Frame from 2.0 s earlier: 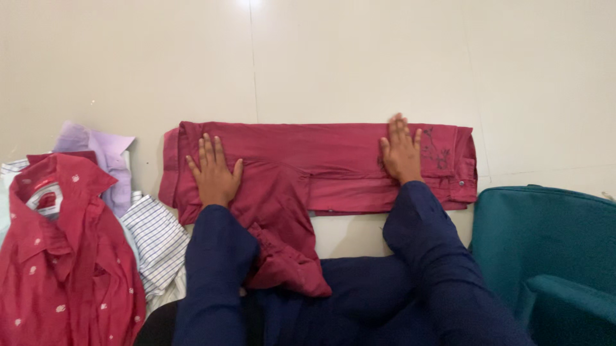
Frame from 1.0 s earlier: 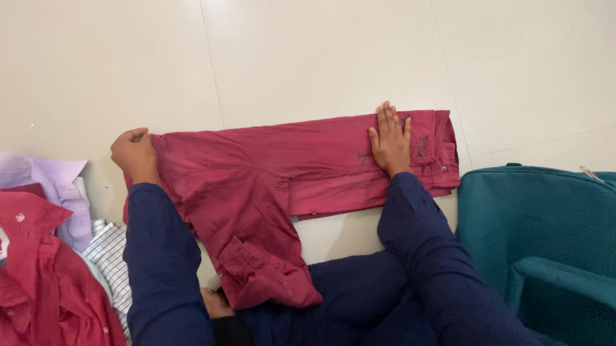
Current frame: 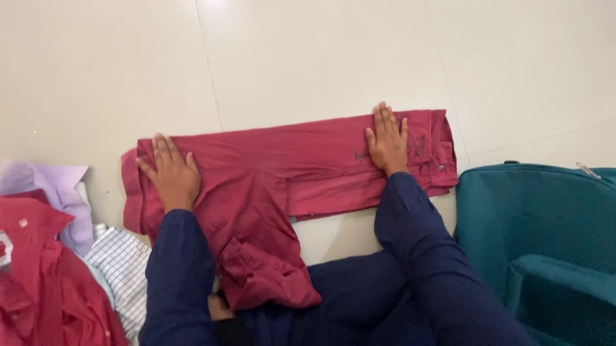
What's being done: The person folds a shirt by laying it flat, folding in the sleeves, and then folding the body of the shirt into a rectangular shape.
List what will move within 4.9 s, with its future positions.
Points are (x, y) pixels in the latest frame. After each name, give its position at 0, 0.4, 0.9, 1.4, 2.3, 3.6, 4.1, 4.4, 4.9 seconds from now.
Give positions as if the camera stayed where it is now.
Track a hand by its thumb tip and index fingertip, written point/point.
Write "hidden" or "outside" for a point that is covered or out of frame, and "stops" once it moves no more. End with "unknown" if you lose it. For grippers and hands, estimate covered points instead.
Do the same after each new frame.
left hand: (192, 154)/(165, 137) (193, 155)/(152, 139) (195, 151)/(159, 138) (196, 152)/(159, 138) (195, 156)/(161, 142) (211, 152)/(191, 130) (191, 159)/(177, 141) stops
right hand: (368, 130)/(377, 108) (369, 130)/(378, 108) (307, 125)/(321, 99) (228, 157)/(226, 129) (403, 133)/(415, 112) (406, 132)/(418, 110) (408, 133)/(419, 113) (404, 125)/(420, 108) (228, 168)/(223, 145)

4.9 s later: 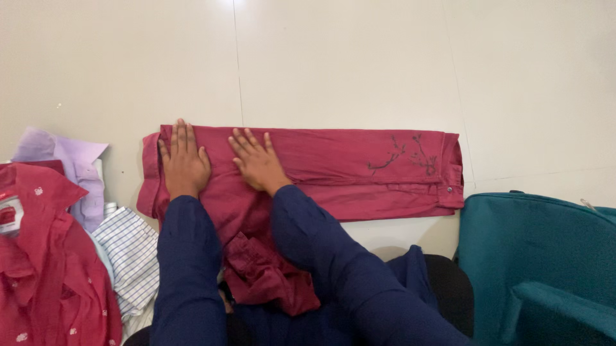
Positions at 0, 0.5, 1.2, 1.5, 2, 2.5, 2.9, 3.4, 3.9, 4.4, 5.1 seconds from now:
right hand: (234, 160)/(231, 137) (346, 147)/(352, 123) (429, 155)/(443, 137) (350, 138)/(358, 124) (231, 158)/(234, 132) (343, 149)/(354, 127) (404, 145)/(418, 125) (415, 141)/(431, 125) (240, 162)/(240, 138) (341, 147)/(347, 123) (416, 148)/(431, 129)

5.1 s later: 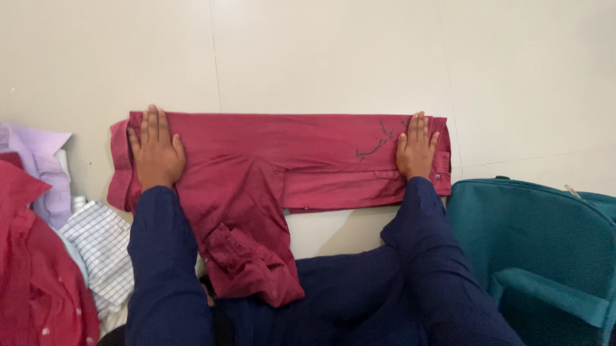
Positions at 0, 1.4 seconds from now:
left hand: (178, 136)/(159, 110) (239, 138)/(218, 110)

